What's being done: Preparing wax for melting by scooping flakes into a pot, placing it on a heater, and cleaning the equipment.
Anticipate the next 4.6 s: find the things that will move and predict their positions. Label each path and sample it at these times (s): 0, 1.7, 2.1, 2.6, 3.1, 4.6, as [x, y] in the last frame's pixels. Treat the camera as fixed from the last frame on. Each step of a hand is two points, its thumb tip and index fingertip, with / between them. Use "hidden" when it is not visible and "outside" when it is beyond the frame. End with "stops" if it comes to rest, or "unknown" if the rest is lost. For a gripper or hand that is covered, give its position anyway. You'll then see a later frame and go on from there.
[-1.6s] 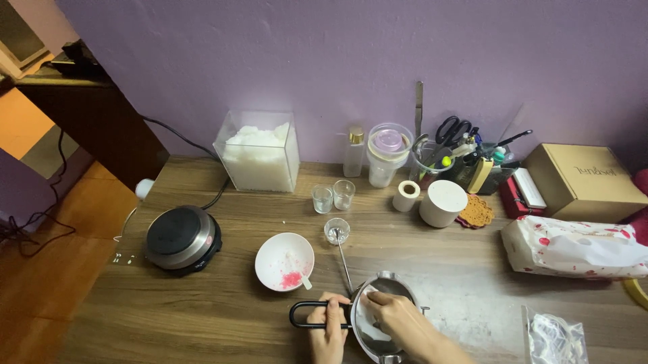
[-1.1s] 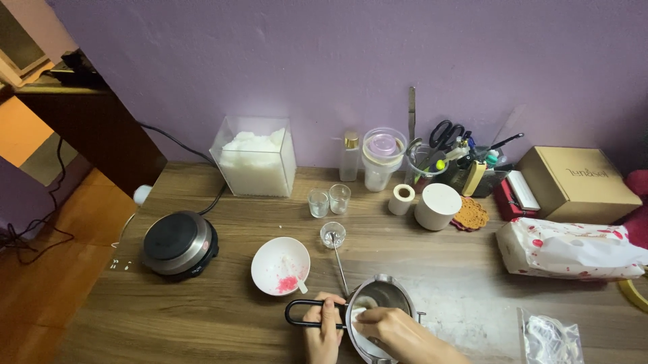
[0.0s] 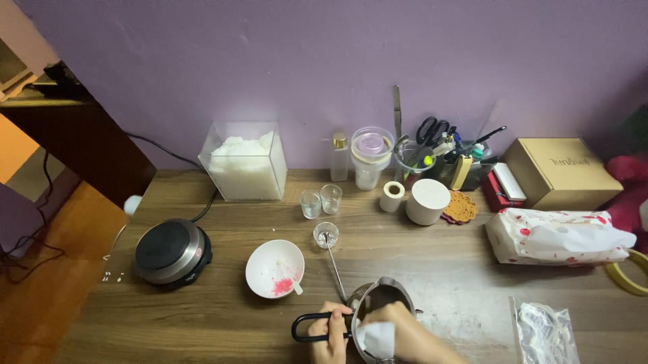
steel melting pot with black handle: [381, 321] [367, 309] [368, 311] [372, 310] [356, 306] [371, 311]
crumpled white tissue: [377, 339] hidden [362, 311] [366, 324] [439, 295] [363, 331]
left hand: [334, 311]/[351, 316] [320, 312]/[336, 308] [324, 316]/[340, 313] [337, 319]/[348, 319] [292, 310]/[314, 312] [322, 304]/[339, 309]

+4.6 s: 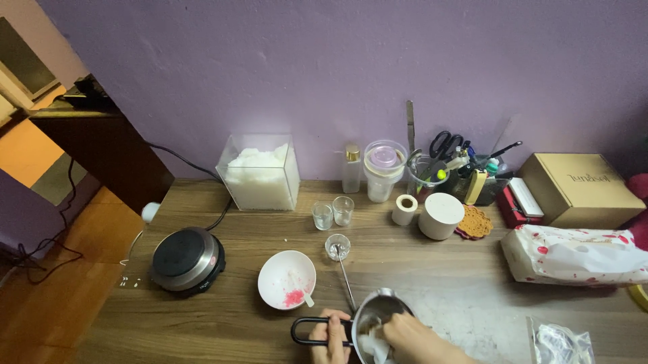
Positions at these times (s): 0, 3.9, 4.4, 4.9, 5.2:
steel melting pot with black handle: [383, 326] hidden hidden [199, 269] [168, 253]

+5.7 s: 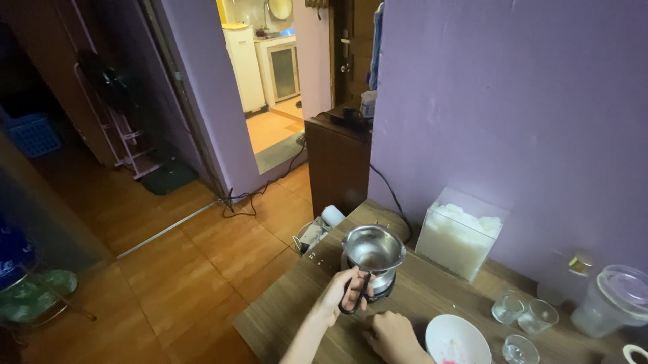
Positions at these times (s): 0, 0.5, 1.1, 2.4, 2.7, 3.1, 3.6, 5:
left hand: [359, 266]/[376, 280] [341, 280]/[352, 295] [356, 311]/[340, 279] [331, 272]/[365, 288] [355, 271]/[378, 284] [367, 287]/[377, 293] [373, 295]/[380, 304] [374, 297]/[378, 309]
right hand: [367, 334]/[372, 333] [375, 306]/[383, 309] [368, 302]/[389, 306] [379, 305]/[387, 309] [379, 308]/[386, 310] [378, 308]/[385, 308] [372, 309]/[386, 310] [376, 304]/[387, 311]

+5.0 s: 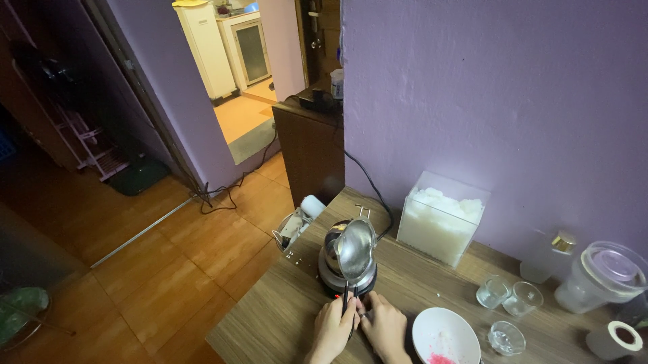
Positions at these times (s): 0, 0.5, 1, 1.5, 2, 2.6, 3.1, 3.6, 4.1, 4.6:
left hand: [354, 300]/[359, 312] [354, 300]/[358, 310] [354, 301]/[355, 307] [354, 302]/[355, 308] [352, 302]/[352, 305] [352, 301]/[350, 303] [350, 300]/[350, 300] [349, 300]/[343, 308] stops
right hand: [357, 303]/[369, 309] [357, 305]/[368, 308] [359, 306]/[367, 307] [360, 309]/[368, 309] [359, 307]/[367, 307] [361, 308]/[368, 308] [362, 321]/[372, 319] [364, 335]/[369, 350] [369, 332]/[367, 326] [360, 344]/[362, 348]

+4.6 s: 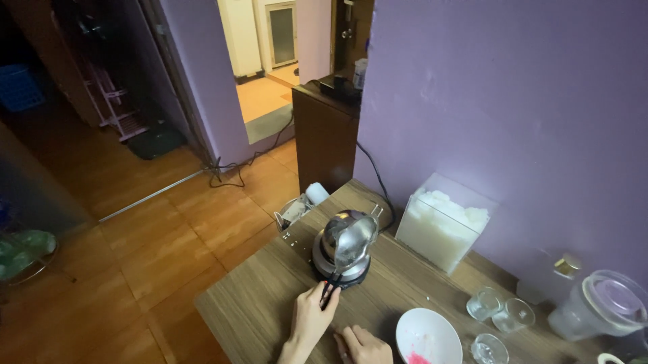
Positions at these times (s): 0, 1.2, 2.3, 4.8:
left hand: [339, 290]/[330, 298] [337, 290]/[330, 296] [334, 277]/[326, 285] [331, 278]/[323, 286]
right hand: [340, 331]/[342, 336] [341, 340]/[354, 347] [340, 341]/[352, 348] [341, 340]/[351, 341]

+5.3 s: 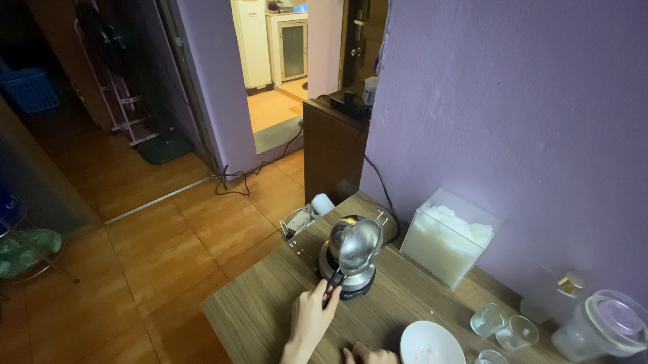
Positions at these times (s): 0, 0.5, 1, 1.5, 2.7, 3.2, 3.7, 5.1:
crumpled white tissue: hidden hidden hidden [379, 268] [346, 259] [374, 250] [411, 253] [348, 344]
left hand: [340, 291]/[331, 294] [338, 293]/[327, 299] [339, 294]/[324, 304] [334, 294]/[323, 305] [333, 292]/[323, 303] [332, 290]/[322, 303] [329, 289]/[318, 305] [329, 292]/[322, 289]
right hand: [345, 350]/[356, 358] [345, 350]/[358, 358] [348, 358]/[358, 351] [385, 275]/[384, 262] [356, 267]/[356, 269] [388, 246]/[389, 244] [422, 256]/[415, 244] [353, 346]/[352, 350]

